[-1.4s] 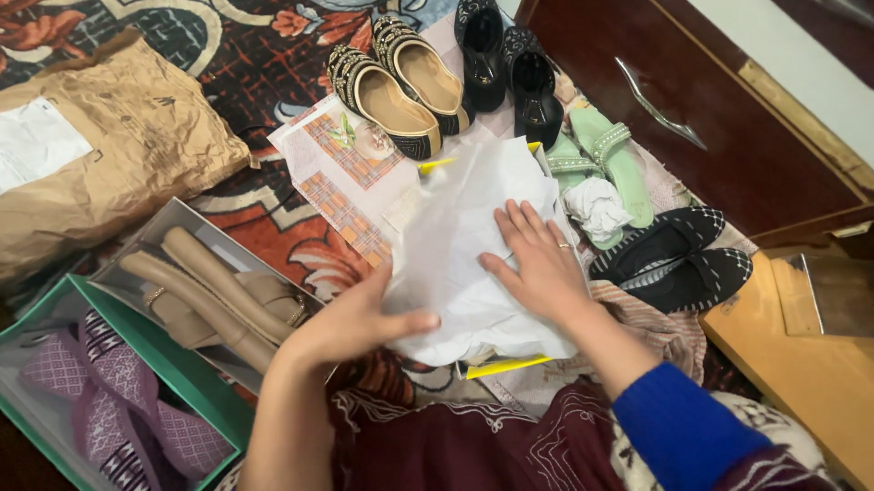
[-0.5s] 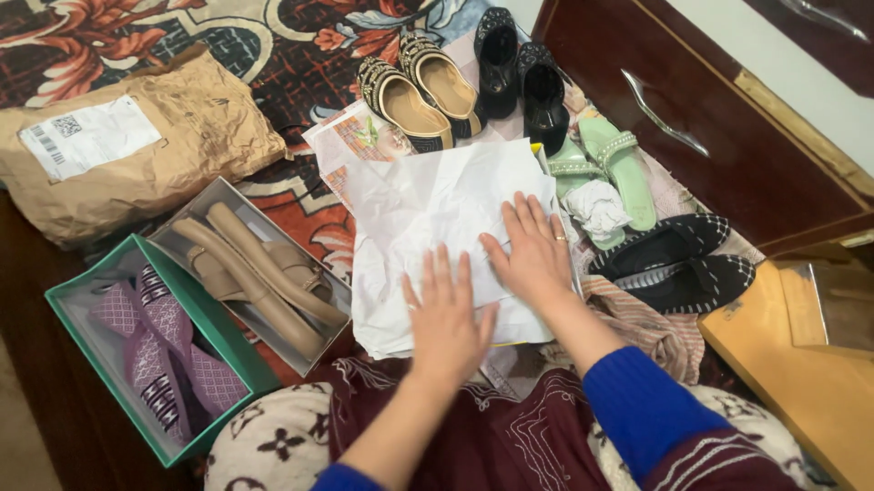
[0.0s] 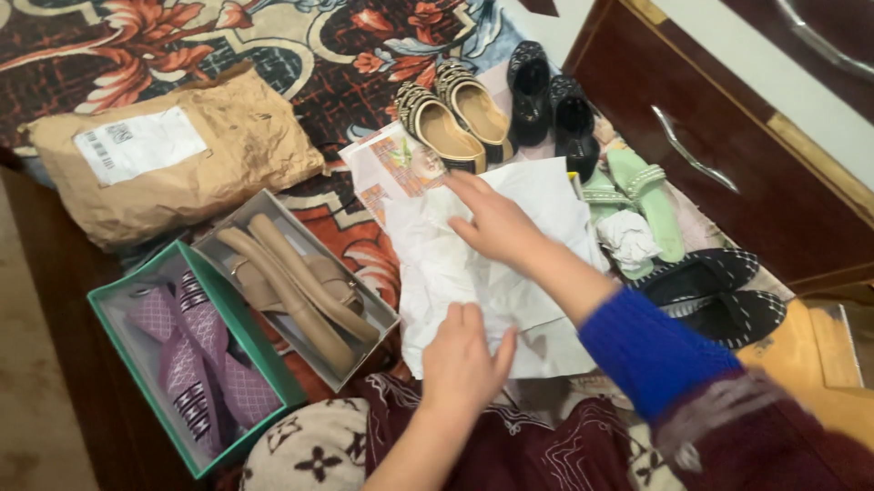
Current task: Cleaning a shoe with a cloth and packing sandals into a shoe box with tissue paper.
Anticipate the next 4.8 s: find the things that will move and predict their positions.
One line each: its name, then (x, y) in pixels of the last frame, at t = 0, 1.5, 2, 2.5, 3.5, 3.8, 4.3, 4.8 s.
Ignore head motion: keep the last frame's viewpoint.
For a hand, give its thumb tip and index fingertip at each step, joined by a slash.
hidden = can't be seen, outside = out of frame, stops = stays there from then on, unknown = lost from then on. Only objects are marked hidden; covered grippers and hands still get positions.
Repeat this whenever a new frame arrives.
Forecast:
white tissue paper sheet: (494, 273) (520, 271) (540, 279) (533, 278) (534, 270) (538, 272) (552, 270) (552, 270)
left hand: (514, 328)/(480, 325) (518, 357)/(503, 307) (497, 333)/(493, 296) (504, 353)/(492, 304) (514, 363)/(489, 297) (509, 364)/(498, 289) (519, 354)/(519, 292) (685, 351)/(689, 294)
right hand: (453, 222)/(443, 178) (475, 232)/(465, 216) (479, 232)/(485, 222) (499, 222)/(517, 201) (551, 359)/(561, 274) (552, 354)/(564, 277) (704, 299)/(716, 270) outside

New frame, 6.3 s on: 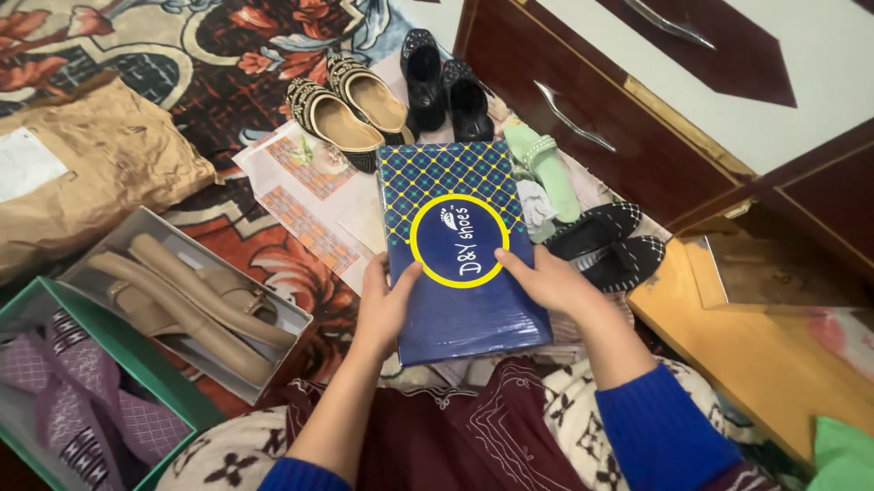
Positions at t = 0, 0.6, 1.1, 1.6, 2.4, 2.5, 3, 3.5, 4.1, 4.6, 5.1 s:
yellow shoe box: (462, 266) (462, 266) (452, 262) (453, 261) (383, 195) (326, 177) (203, 105) (205, 125) stops
blue D&Y shoe box lid: (462, 252) (454, 250) (452, 257) (453, 254) (374, 175) (315, 152) (193, 54) (190, 89) stops
beige slide sandal: (214, 291) (214, 291) (214, 291) (214, 291) (214, 291) (214, 291) (214, 291) (214, 291) (214, 291) (239, 292) (225, 260)
left hand: (421, 258)/(394, 253) (416, 258)/(389, 261) (417, 264)/(391, 268) (428, 260)/(407, 263) (329, 228)/(350, 235) (282, 191)/(302, 207) (196, 106)/(165, 115) (140, 225)/(86, 232) (232, 266)/(210, 279) (276, 315)/(215, 283) (259, 302)/(195, 289)
right hand: (485, 247)/(521, 264) (486, 233)/(515, 261) (486, 241)/(515, 265) (481, 233)/(477, 257) (525, 200)/(493, 195) (504, 212)/(481, 208) (456, 278)/(460, 250) (460, 291)/(462, 269) (459, 286)/(460, 261) (460, 281)/(460, 258) (462, 279)/(462, 257)

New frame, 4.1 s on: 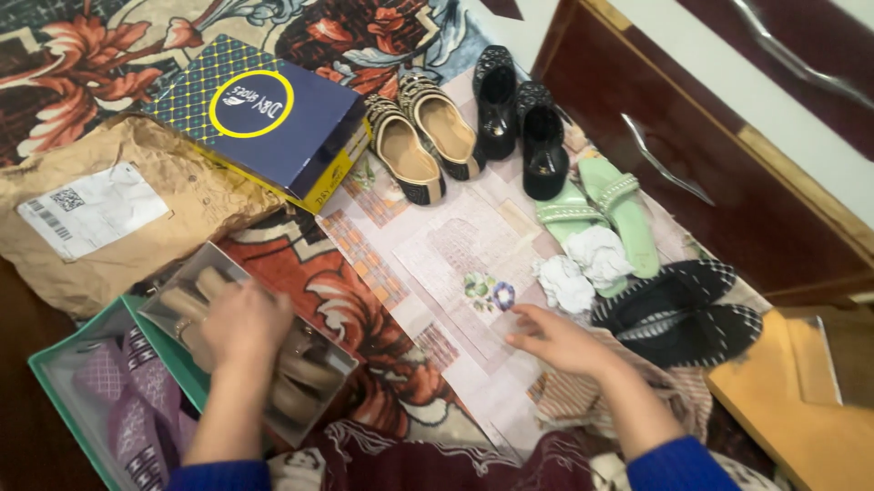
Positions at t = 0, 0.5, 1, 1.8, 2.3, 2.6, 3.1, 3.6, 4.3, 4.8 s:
beige slide sandal: (289, 348) (283, 339) (266, 337) (498, 258) (512, 245) (512, 247) (507, 249) (508, 253) (507, 261) (507, 253)
beige slide sandal: (225, 355) (225, 355) (225, 355) (225, 355) (266, 324) (271, 323) (250, 319) (435, 228) (446, 236) (446, 236)
pair of purple knit shoes: (134, 402) (134, 402) (134, 402) (134, 402) (134, 402) (134, 402) (134, 402) (134, 402) (134, 402) (152, 391)
left hand: (281, 295)/(261, 304) (318, 348)/(265, 309) (301, 351)/(243, 333) (373, 301)/(359, 285) (307, 330)/(249, 282) (283, 302)/(241, 280) (243, 289)/(241, 281) (436, 249)/(457, 230) (193, 356)/(131, 340) (200, 388)/(130, 393)
right hand: (506, 340)/(508, 308) (507, 338)/(510, 307) (510, 336)/(511, 306) (530, 279)/(544, 269) (549, 267)/(561, 276) (549, 266)/(558, 275) (540, 281)/(546, 284) (515, 301)/(550, 280) (514, 298)/(542, 273) (511, 303)/(533, 281)

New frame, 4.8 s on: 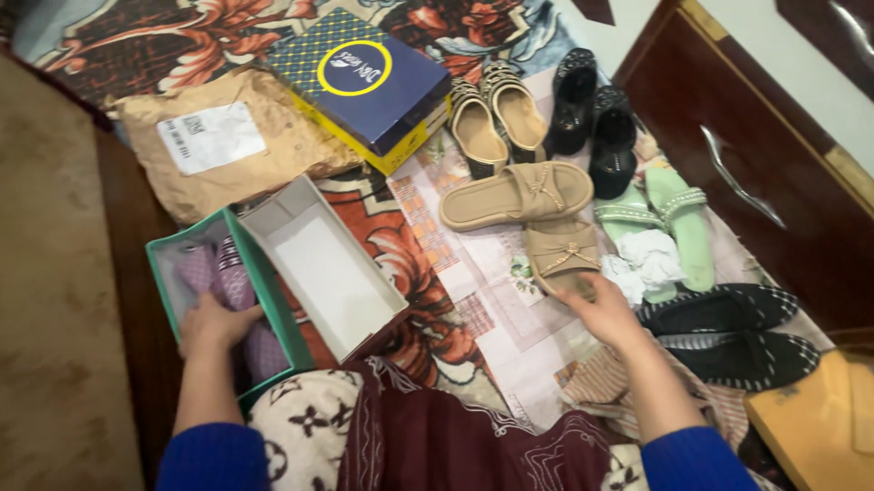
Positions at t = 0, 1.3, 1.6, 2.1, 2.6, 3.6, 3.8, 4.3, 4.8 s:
pair of purple knit shoes: (229, 300) (581, 205) (674, 181) (662, 186) stops
green shoe box: (229, 307) (229, 307) (431, 254) (431, 257) (470, 247) (556, 326) (562, 329) (554, 315) (549, 311)
striped pinkish cloth: (649, 393) (649, 393) (649, 393) (649, 393) (620, 376) (572, 363) (569, 371) (533, 391) (531, 390)
left hand: (266, 307)/(210, 300) (552, 267)/(540, 212) (470, 248)/(420, 203) (464, 257)/(394, 215) (438, 264)/(414, 212) (536, 347)/(539, 267) (543, 346)/(541, 269) (532, 327)/(522, 260) (526, 319)/(516, 254)
right hand: (556, 289)/(580, 276) (543, 302)/(545, 270) (633, 247)/(654, 236) (656, 245)/(691, 229) (618, 343)/(627, 331) (530, 325)/(530, 283) (543, 300)/(560, 268) (494, 367)/(504, 354) (501, 319)/(493, 313)

